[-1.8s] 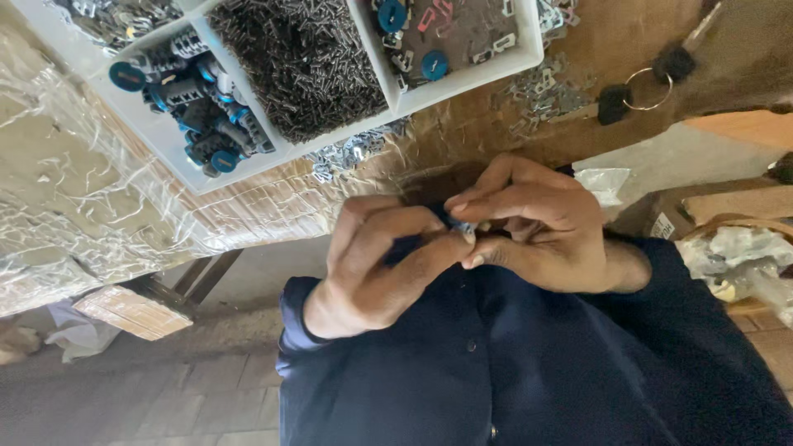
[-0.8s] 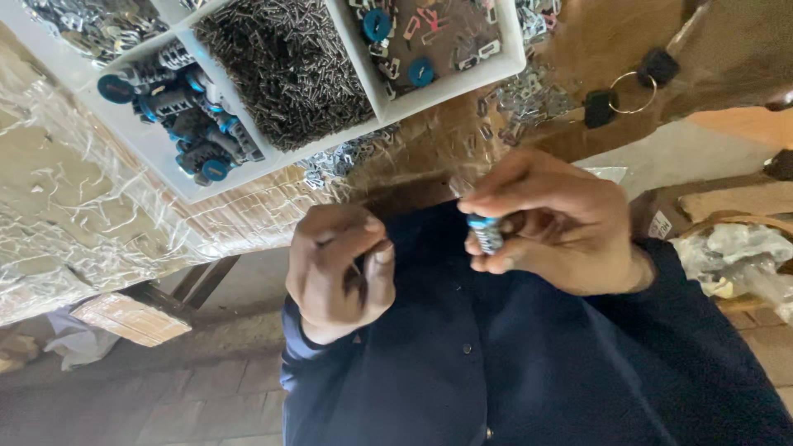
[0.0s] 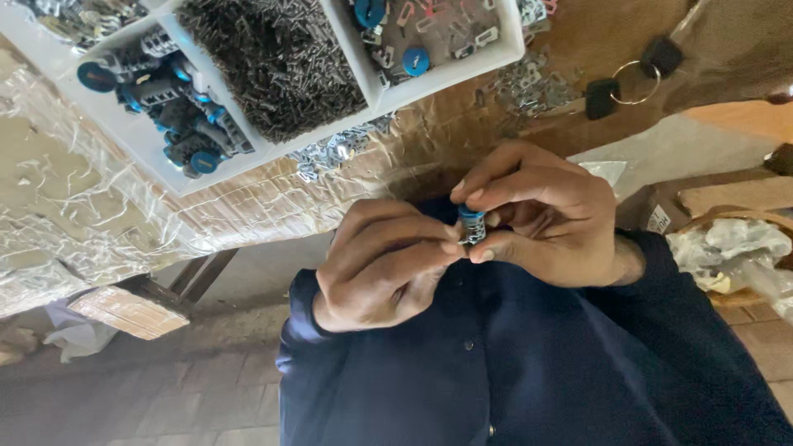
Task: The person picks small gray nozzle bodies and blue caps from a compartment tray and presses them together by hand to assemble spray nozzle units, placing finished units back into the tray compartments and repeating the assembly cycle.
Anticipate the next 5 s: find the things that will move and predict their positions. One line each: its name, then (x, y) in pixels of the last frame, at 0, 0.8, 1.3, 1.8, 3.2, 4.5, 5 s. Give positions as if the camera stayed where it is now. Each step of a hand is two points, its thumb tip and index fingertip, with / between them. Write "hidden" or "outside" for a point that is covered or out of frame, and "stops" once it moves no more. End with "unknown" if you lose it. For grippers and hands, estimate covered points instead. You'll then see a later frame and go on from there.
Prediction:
gray slotted cylinder with blue cap: (472, 224) (523, 228) (492, 226) (457, 230) (438, 231) (434, 250) (412, 238)
left hand: (455, 250)/(443, 245) (506, 220)/(498, 188) (423, 210)/(417, 200) (450, 232)/(442, 232) (431, 258)/(420, 252) (386, 215)/(385, 192) (390, 260)/(375, 259)
right hand: (484, 246)/(478, 198) (525, 252)/(524, 212) (500, 249)/(497, 204) (469, 250)/(463, 209) (452, 246)/(440, 211) (440, 269)/(429, 228) (420, 257)/(413, 214)

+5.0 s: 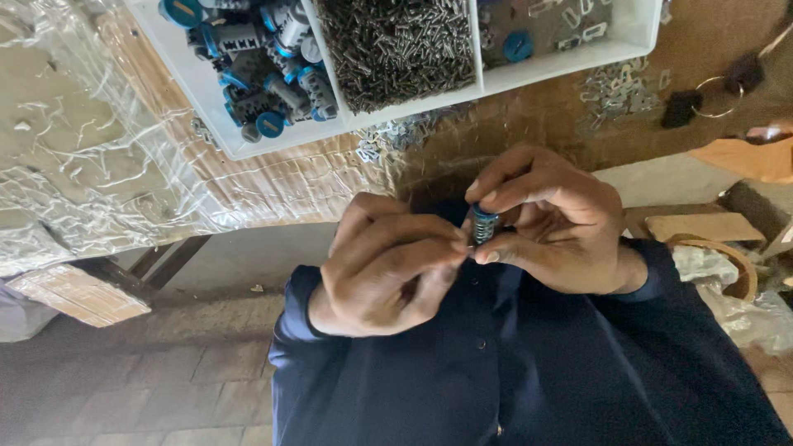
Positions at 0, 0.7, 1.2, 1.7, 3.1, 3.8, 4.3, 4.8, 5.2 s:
gray slotted cylinder with blue cap: (483, 224) (783, 189) outside (498, 228) (486, 219) hidden hidden hidden hidden
pair of black-headed keys on a ring: (715, 95) (715, 95) (742, 66) (435, 215) (402, 313) hidden hidden hidden hidden
left hand: (460, 244)/(455, 240) (683, 193)/(712, 158) (692, 150)/(708, 103) (449, 274)/(407, 201) (476, 265)/(479, 262) (229, 24)/outside outside outside outside
right hand: (487, 245)/(490, 200) (719, 226)/(787, 204) outside (532, 236)/(540, 217) (486, 225)/(490, 210) outside outside outside outside

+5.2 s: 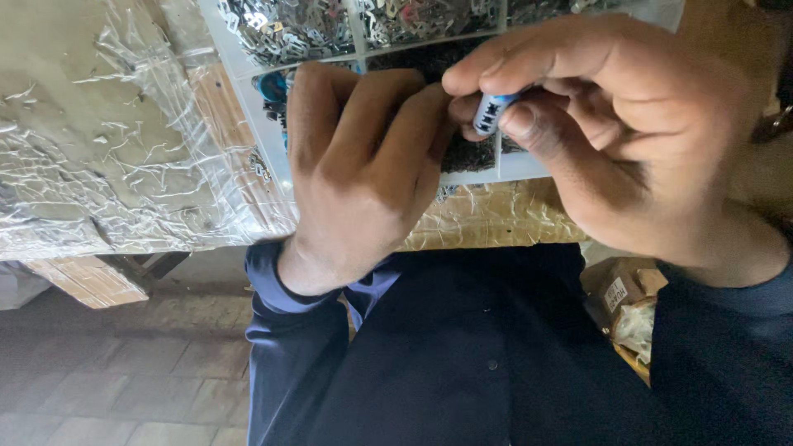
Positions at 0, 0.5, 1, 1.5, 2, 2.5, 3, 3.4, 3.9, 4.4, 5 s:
gray slotted cylinder with blue cap: (492, 110) (494, 96) (497, 100) (495, 101) (480, 128) (474, 145) (489, 112) (485, 123) (482, 142) (489, 119) (502, 104)
left hand: (440, 112)/(442, 80) (463, 115)/(451, 90) (464, 112)/(449, 86) (463, 127)/(452, 102) (463, 157)/(436, 131) (472, 155)/(443, 135) (470, 116)/(443, 94) (460, 139)/(432, 128) (443, 156)/(416, 137) (469, 135)/(434, 124) (469, 121)/(447, 113)
right hand: (501, 111)/(495, 67) (505, 108)/(513, 60) (507, 119)/(521, 62) (498, 123)/(517, 65) (495, 145)/(502, 85) (478, 163)/(490, 115) (501, 133)/(503, 76) (508, 134)/(517, 80) (494, 162)/(513, 104) (502, 137)/(504, 84) (505, 134)/(519, 78)

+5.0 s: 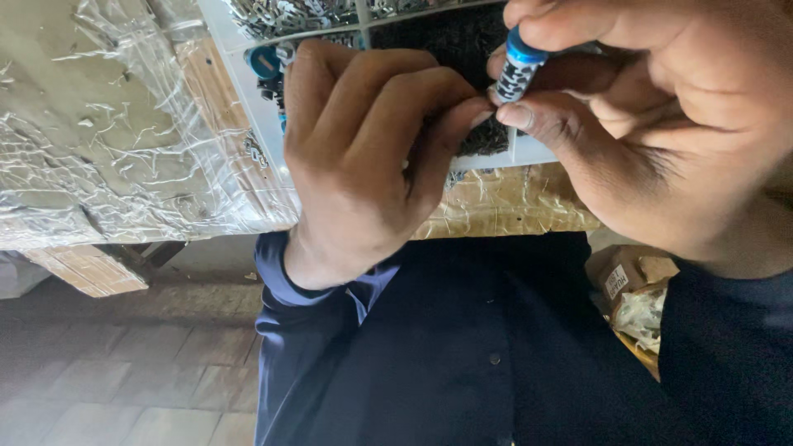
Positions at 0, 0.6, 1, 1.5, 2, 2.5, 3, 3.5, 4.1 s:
gray slotted cylinder with blue cap: (518, 68) (512, 113) (522, 71) (509, 129) (505, 127) (534, 63) (525, 81) (533, 90) (518, 110)
left hand: (479, 90)/(455, 78) (470, 139)/(439, 117) (478, 89)/(454, 72) (464, 146)/(418, 113) (485, 157)/(436, 132) (483, 101)/(478, 81) (465, 110)/(467, 79) (456, 109)/(463, 91) (462, 135)/(425, 118)
right hand: (519, 104)/(540, 34) (504, 137)/(534, 86) (521, 112)/(544, 36) (497, 154)/(543, 92) (502, 152)/(521, 96) (533, 101)/(551, 26) (530, 133)/(535, 51) (550, 118)/(558, 47) (529, 134)/(547, 61)

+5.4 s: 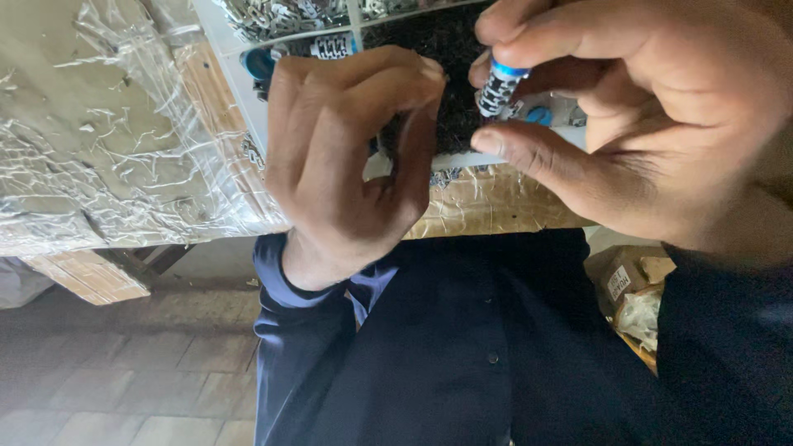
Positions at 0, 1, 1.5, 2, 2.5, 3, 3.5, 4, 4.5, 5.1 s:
gray slotted cylinder with blue cap: (501, 87) (573, 309) (588, 284) (570, 278) (592, 283) (709, 260) (759, 205) (655, 286) (606, 295) (529, 267)
pair of black-headed keys on a ring: hidden hidden hidden hidden (754, 200) (572, 297) (660, 190) stops
right hand: (505, 122)/(521, 40) (562, 323)/(581, 301) (573, 298)/(598, 276) (558, 293)/(579, 270) (577, 300)/(602, 281) (684, 276)/(743, 254) (713, 220)/outside (631, 309)/(680, 272) (594, 316)/(627, 292) (523, 289)/(536, 254)

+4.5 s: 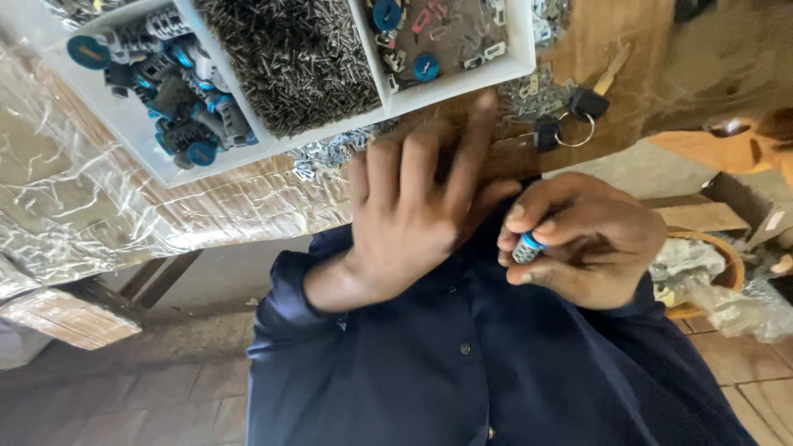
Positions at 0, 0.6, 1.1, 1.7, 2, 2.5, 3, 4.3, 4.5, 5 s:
gray slotted cylinder with blue cap: (528, 247) (435, 228) (404, 238) (335, 252) (337, 250) (346, 256) (347, 236) (353, 261) (380, 255) (433, 234)
left hand: (493, 178)/(468, 121) (388, 222)/(373, 217) (396, 245)/(373, 240) (243, 187)/(161, 167) (248, 198)/(186, 176) (280, 199)/(201, 166) (257, 238)/(240, 246) (283, 219)/(247, 207) (310, 227)/(303, 237) (424, 242)/(416, 243)
right hand: (520, 274)/(546, 238) (436, 256)/(435, 211) (418, 264)/(410, 224) (350, 275)/(325, 236) (347, 275)/(324, 235) (355, 277)/(337, 238) (356, 258)/(337, 215) (366, 287)/(350, 249) (393, 281)/(380, 243) (442, 256)/(434, 213)

